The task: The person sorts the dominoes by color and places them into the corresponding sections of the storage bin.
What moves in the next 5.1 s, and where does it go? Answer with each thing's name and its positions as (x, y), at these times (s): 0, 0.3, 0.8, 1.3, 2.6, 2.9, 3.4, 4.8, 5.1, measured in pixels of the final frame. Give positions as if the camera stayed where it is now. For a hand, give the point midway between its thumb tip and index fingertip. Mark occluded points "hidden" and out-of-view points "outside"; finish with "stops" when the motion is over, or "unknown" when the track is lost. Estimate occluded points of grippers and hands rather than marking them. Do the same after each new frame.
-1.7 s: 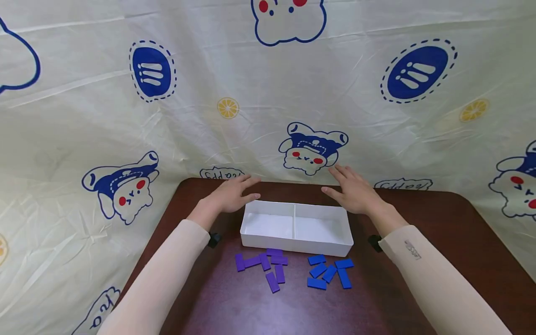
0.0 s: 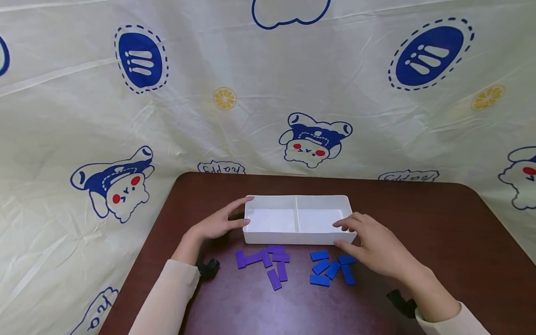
blue domino: (319, 255) (319, 255) (317, 255) (316, 256) (310, 250) (312, 245) (312, 232) (316, 211) (314, 210)
right hand: (343, 234) (334, 250) (325, 254) (321, 254) (314, 246) (315, 242) (317, 229) (322, 211) (321, 210)

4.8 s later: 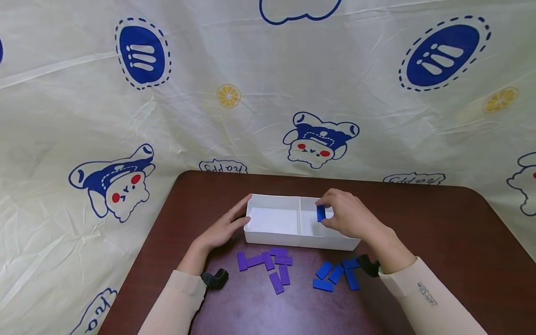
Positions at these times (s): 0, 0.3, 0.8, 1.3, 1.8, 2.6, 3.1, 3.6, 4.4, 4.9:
blue domino: (321, 213) (319, 212) (317, 212) (312, 212) (309, 212) (305, 217) stops
right hand: (327, 213) (326, 212) (323, 212) (319, 212) (316, 212) (312, 216) (311, 218) stops

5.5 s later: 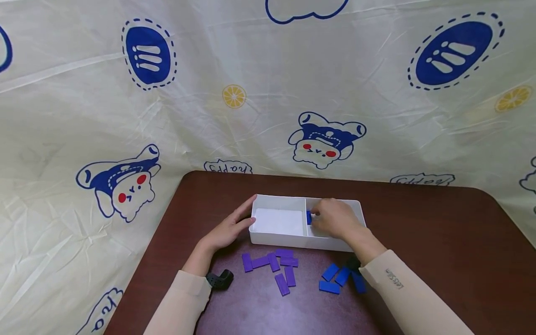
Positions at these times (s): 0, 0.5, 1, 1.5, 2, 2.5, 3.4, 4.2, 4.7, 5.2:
right hand: (321, 217) (325, 217) (331, 221) (339, 227) (356, 242) (362, 255) (367, 270) (362, 264) (364, 262) (365, 258)

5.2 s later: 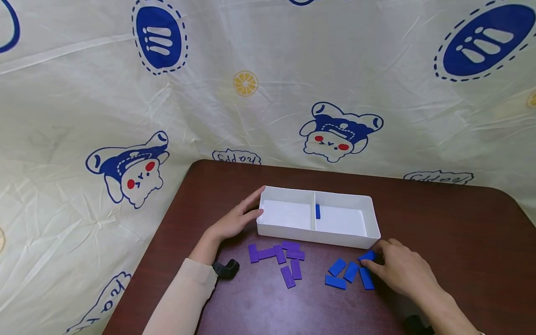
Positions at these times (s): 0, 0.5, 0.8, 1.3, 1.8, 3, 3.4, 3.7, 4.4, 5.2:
blue domino: (367, 257) (367, 257) (367, 256) (372, 257) (375, 256) (382, 252) (385, 245) (387, 242) (387, 231) (371, 220)
right hand: (375, 256) (374, 255) (374, 255) (378, 256) (383, 254) (390, 250) (392, 245) (394, 243) (391, 232) (377, 222)

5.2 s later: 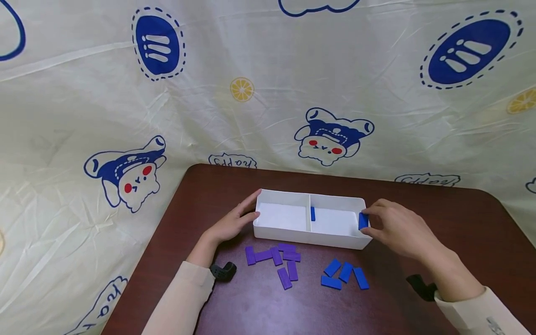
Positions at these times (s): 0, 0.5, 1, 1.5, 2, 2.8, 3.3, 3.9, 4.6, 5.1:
blue domino: (363, 221) (354, 218) (345, 218) (338, 219) (332, 218) (325, 218) (321, 217) stops
right hand: (369, 222) (360, 220) (351, 219) (344, 219) (339, 218) (333, 219) (329, 217) stops

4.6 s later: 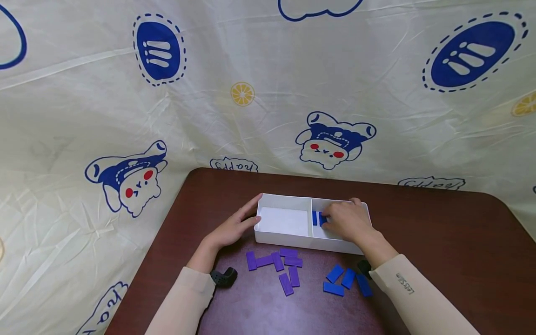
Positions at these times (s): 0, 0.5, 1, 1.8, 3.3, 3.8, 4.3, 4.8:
right hand: (331, 219) (332, 219) (337, 217) (351, 220) (369, 240) (369, 247) (365, 257) (363, 267)

